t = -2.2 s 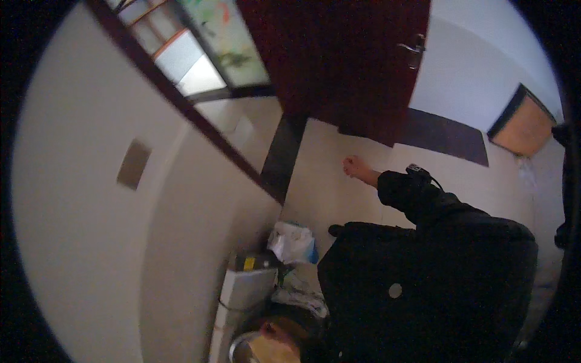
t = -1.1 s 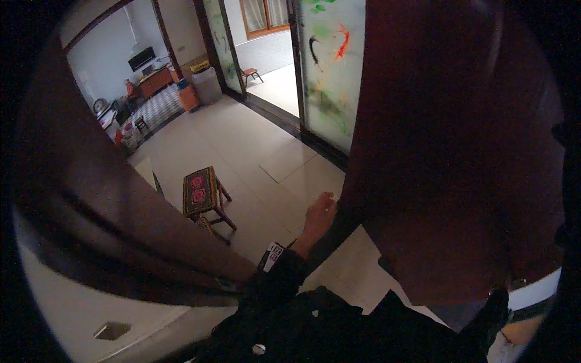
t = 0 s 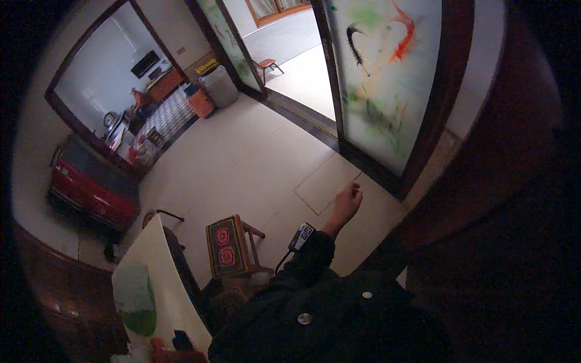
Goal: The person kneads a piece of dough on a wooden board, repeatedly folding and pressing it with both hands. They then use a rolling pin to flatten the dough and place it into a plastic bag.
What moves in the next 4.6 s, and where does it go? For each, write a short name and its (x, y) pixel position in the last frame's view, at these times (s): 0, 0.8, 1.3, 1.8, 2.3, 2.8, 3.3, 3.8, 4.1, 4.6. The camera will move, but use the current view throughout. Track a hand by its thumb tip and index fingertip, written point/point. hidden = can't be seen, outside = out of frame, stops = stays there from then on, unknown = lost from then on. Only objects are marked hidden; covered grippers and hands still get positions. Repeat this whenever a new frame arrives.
dark red wooden door: (495, 263) (418, 254) (397, 275) (400, 253) hidden hidden hidden hidden hidden hidden
left hand: (360, 192)/(357, 187) (294, 149)/(293, 144) (274, 158)/(274, 155) (263, 151)/(263, 149) (202, 149)/(200, 149) (176, 166)/(174, 167) (168, 148)/(167, 148) (157, 154)/(156, 155) (152, 142)/(152, 142) (150, 122)/(151, 122)
right hand: (426, 217)/(427, 217) (383, 203)/(387, 206) (373, 207)/(377, 210) (371, 202)/(375, 205) (351, 156)/(355, 158) (236, 121)/(241, 122) (257, 128)/(259, 129) (198, 118)/(199, 118) (187, 112)/(188, 113) (181, 104)/(181, 105)

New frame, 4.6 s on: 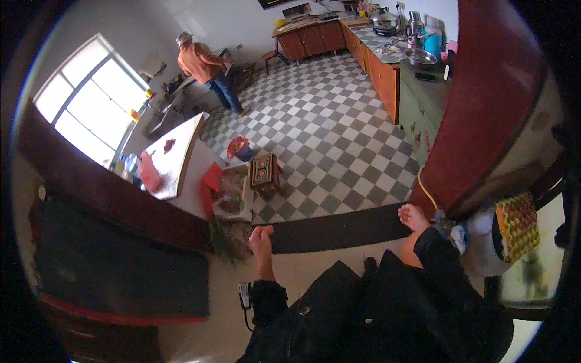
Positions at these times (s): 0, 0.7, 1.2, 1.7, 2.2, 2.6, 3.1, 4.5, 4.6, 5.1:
left hand: (264, 231)/(269, 230) (247, 111)/(251, 110) (256, 77)/(258, 77) (255, 66)/(256, 67) (268, 44)/(269, 46) (265, 41)/(265, 42) (273, 34)/(273, 35) (286, 26)/(286, 26) stops
right hand: (404, 206)/(400, 209) (394, 127)/(393, 132) (372, 102)/(371, 104) (333, 60)/(332, 63) (340, 64)/(338, 63) (317, 36)/(318, 39) (300, 25)/(301, 27) (287, 26)/(288, 25) stops

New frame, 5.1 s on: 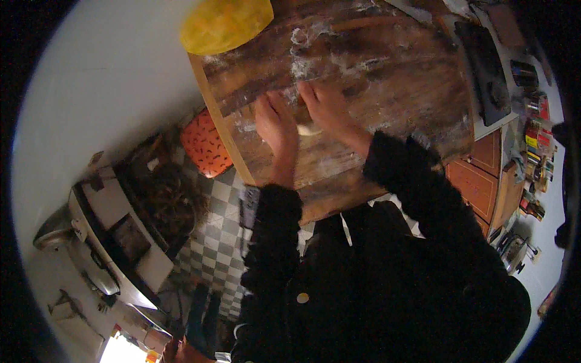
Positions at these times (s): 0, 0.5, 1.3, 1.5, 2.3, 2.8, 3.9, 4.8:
piece of pale dough: (307, 125) (306, 120) (304, 112) (296, 90) (324, 115) (327, 116) (327, 116) (279, 140)
left hand: (277, 95)/(277, 97) (284, 81)/(279, 80) (297, 104)/(289, 94) (283, 76)/(276, 72) (262, 93)/(253, 71) (238, 63)/(222, 57) (272, 120)/(254, 103) (261, 102)/(259, 107)
right hand: (297, 94)/(303, 98) (289, 80)/(291, 74) (304, 103)/(304, 94) (291, 74)/(295, 72) (337, 92)/(342, 91) (340, 94)/(345, 94) (339, 90)/(344, 92) (269, 106)/(268, 99)

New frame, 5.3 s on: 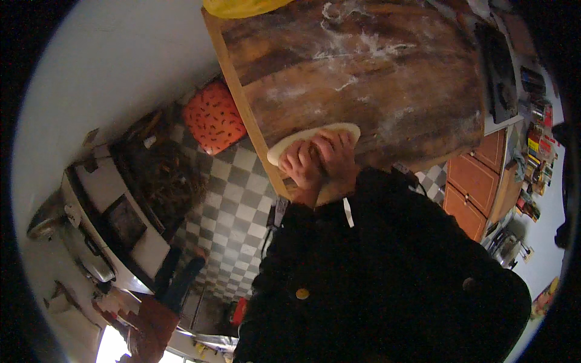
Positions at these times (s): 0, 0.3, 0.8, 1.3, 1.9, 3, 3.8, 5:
piece of pale dough: (313, 139) (303, 114) (313, 126) (299, 93) (353, 147) (346, 118) (343, 114) hidden
left hand: (313, 144)/(308, 139) (291, 91)/(286, 89) (304, 114)/(297, 111) (287, 66)/(282, 73) (346, 113)/(344, 112) (333, 80)/(327, 84) (266, 119)/(248, 112) (325, 105)/(332, 99)
right hand: (314, 146)/(314, 135) (296, 95)/(293, 82) (313, 110)/(314, 102) (292, 65)/(290, 56) (350, 113)/(345, 97) (341, 91)/(338, 77) (315, 84)/(321, 83) (343, 104)/(344, 96)

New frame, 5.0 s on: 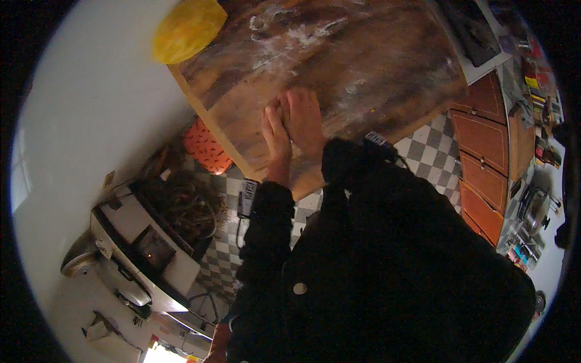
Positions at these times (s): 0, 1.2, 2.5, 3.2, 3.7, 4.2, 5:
piece of pale dough: hidden hidden hidden (263, 62) (349, 122) (341, 94) (344, 83)
left hand: (271, 108)/(281, 100) (264, 93)/(258, 92) (236, 63)/(235, 66) (234, 36)/(236, 44) (347, 101)/(342, 103) (325, 47)/(318, 51) (342, 40)/(333, 37)
right hand: (281, 102)/(282, 95) (265, 88)/(265, 83) (238, 62)/(244, 59) (240, 33)/(244, 30) (350, 98)/(348, 92) (330, 53)/(329, 52) (347, 49)/(348, 44)

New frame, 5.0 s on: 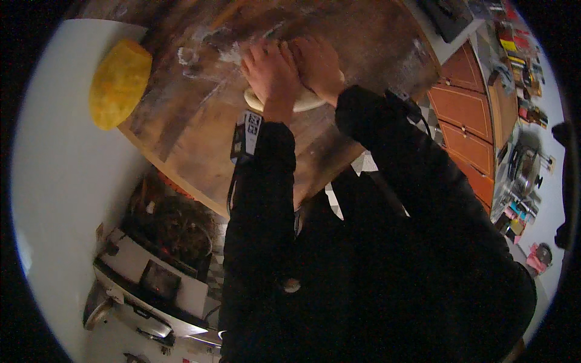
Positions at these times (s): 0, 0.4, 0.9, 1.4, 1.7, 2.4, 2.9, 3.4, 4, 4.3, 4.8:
piece of pale dough: (296, 97) (316, 135) (320, 90) (323, 110) (316, 98) (373, 79) (383, 97) (384, 63) (407, 56) (401, 45) (404, 91)
left hand: (284, 50)/(274, 46) (322, 143)/(320, 128) (323, 38)/(311, 23) (319, 126)/(313, 107) (309, 71)/(298, 69) (377, 35)/(366, 29) (394, 114)/(388, 93) (391, 29)/(382, 29) (416, 19)/(406, 19) (412, 4)/(401, 2) (407, 42)/(396, 26)
right hand: (293, 56)/(293, 49) (328, 136)/(329, 130) (325, 43)/(328, 34) (319, 115)/(321, 104) (309, 69)/(311, 65) (375, 41)/(375, 40) (375, 103)/(379, 94) (386, 37)/(388, 33) (410, 23)/(412, 20) (409, 14)/(408, 9) (396, 46)/(395, 34)

